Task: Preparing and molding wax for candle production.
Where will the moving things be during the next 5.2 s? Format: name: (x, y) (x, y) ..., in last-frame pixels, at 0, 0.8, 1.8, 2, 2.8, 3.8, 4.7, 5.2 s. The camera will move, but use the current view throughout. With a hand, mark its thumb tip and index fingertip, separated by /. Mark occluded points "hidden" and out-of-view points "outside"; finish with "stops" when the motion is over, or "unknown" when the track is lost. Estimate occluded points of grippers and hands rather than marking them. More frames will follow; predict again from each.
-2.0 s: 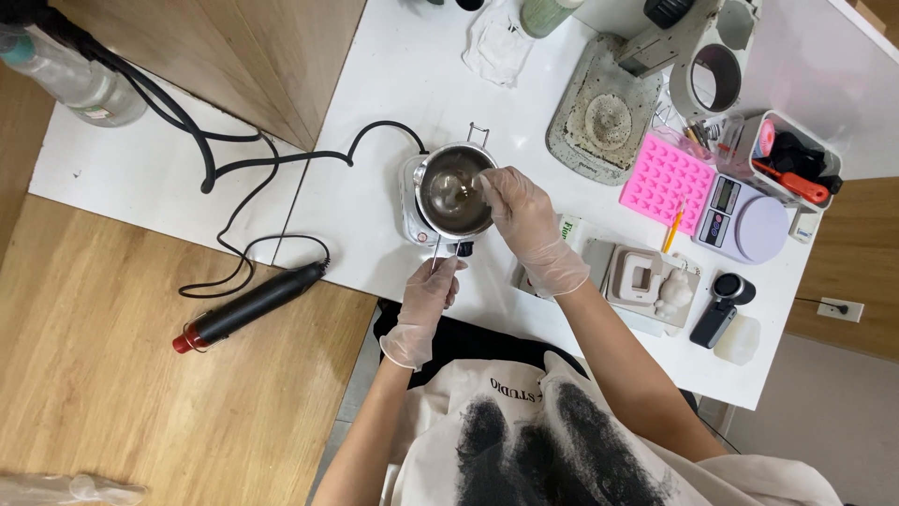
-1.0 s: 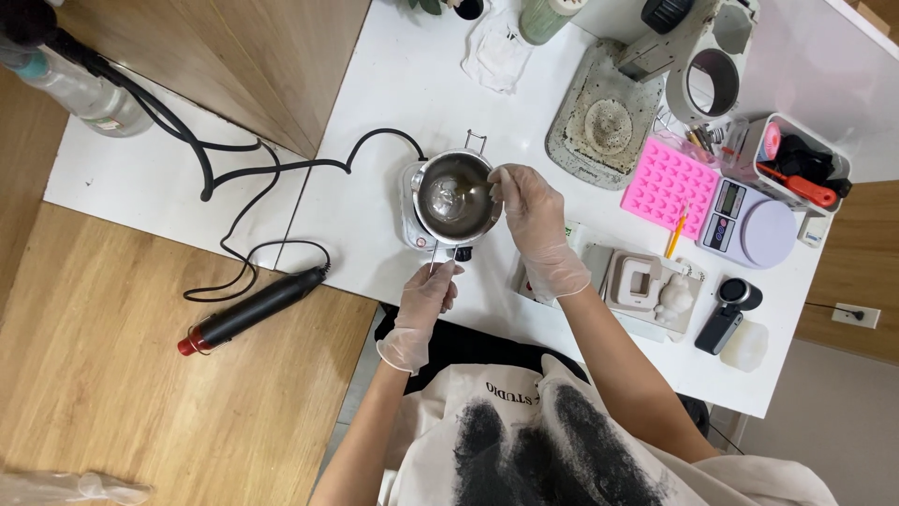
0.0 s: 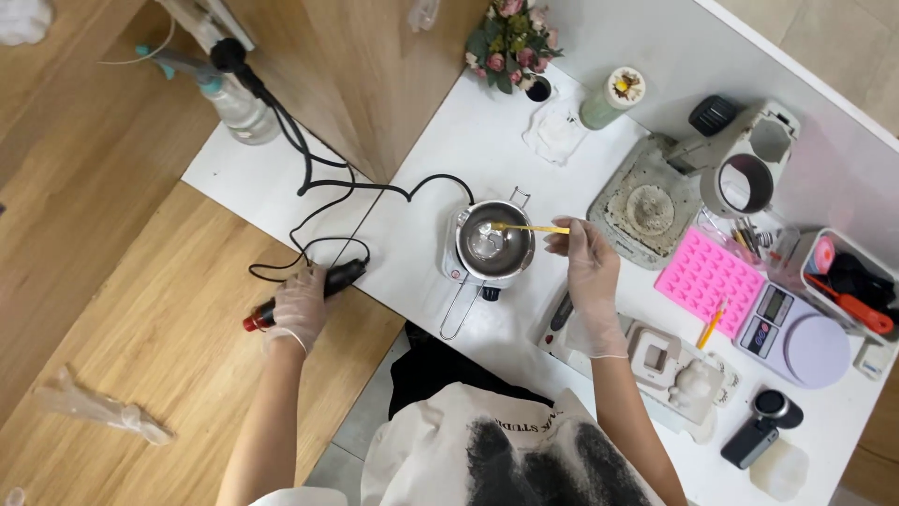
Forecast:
black heat gun with red nozzle: (306, 294) (374, 237) (478, 169) (482, 160) (505, 148) (508, 154) (512, 161) (525, 170)
gold stirring spoon: (531, 228) (539, 231) (559, 226) (557, 224) (558, 214) (542, 208) (548, 217) (559, 226)
left hand: (335, 301)/(314, 269) (403, 195)/(383, 184) (501, 134)/(478, 128) (507, 125)/(485, 123) (545, 125)/(526, 117) (547, 135)/(530, 127) (542, 129)/(525, 125) (551, 135)/(539, 135)
right hand: (576, 225)/(558, 225) (591, 229)/(570, 229) (591, 236)/(579, 228) (589, 235)/(577, 227) (589, 227)/(578, 217) (577, 194)/(560, 198) (594, 218)/(569, 214) (613, 227)/(586, 225)

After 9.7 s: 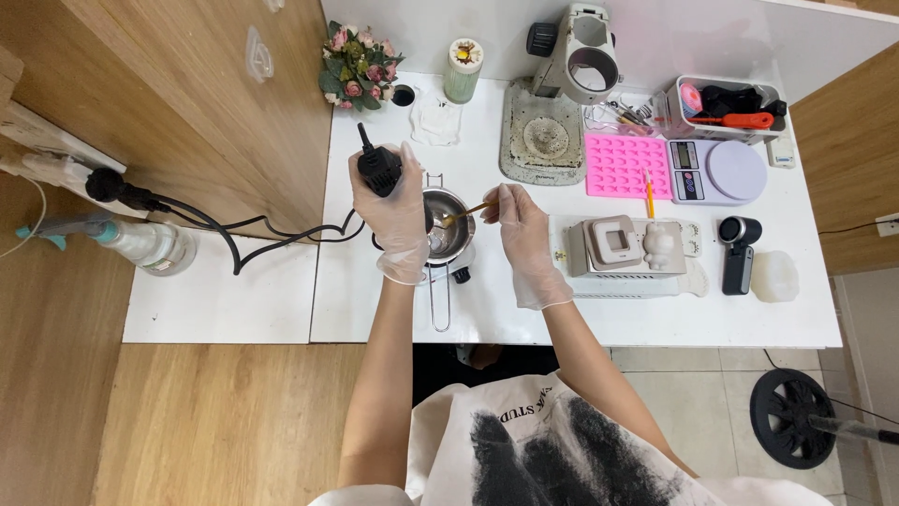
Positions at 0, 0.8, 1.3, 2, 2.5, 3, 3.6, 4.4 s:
left hand: (408, 150)/(395, 158) (406, 148)/(392, 157) (396, 149)/(385, 157) (389, 145)/(377, 154) (389, 143)/(377, 153) (392, 142)/(378, 150) (396, 137)/(384, 149) (411, 142)/(398, 151)

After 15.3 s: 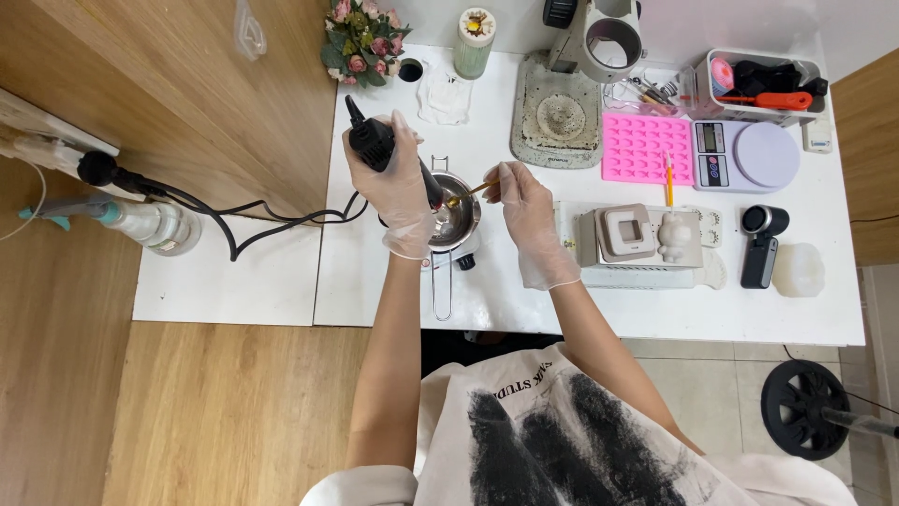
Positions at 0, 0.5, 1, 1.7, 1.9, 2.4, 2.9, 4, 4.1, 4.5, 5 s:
black heat gun with red nozzle: (398, 163) (395, 163) (395, 162) (361, 186) (339, 290) (329, 359) stops
gold stirring spoon: (475, 190) (475, 191) (475, 191) (475, 196) (474, 190) (455, 194) (455, 186) (456, 186) (455, 171) stops
left hand: (399, 118)/(389, 130) (398, 117)/(388, 129) (399, 115)/(390, 130) (396, 165)/(378, 166) (396, 260)/(367, 251) (385, 314)/(356, 306) (424, 298)/(404, 287) (452, 261)/(460, 274) stops
right hand: (502, 168)/(490, 179) (503, 168)/(490, 180) (501, 169)/(489, 179) (499, 172)/(488, 185) (494, 172)/(485, 183) (464, 174)/(463, 179) (469, 166)/(464, 173) (477, 161)/(471, 171) (476, 159)/(470, 168) (468, 154)/(463, 165) (466, 153)/(460, 165)

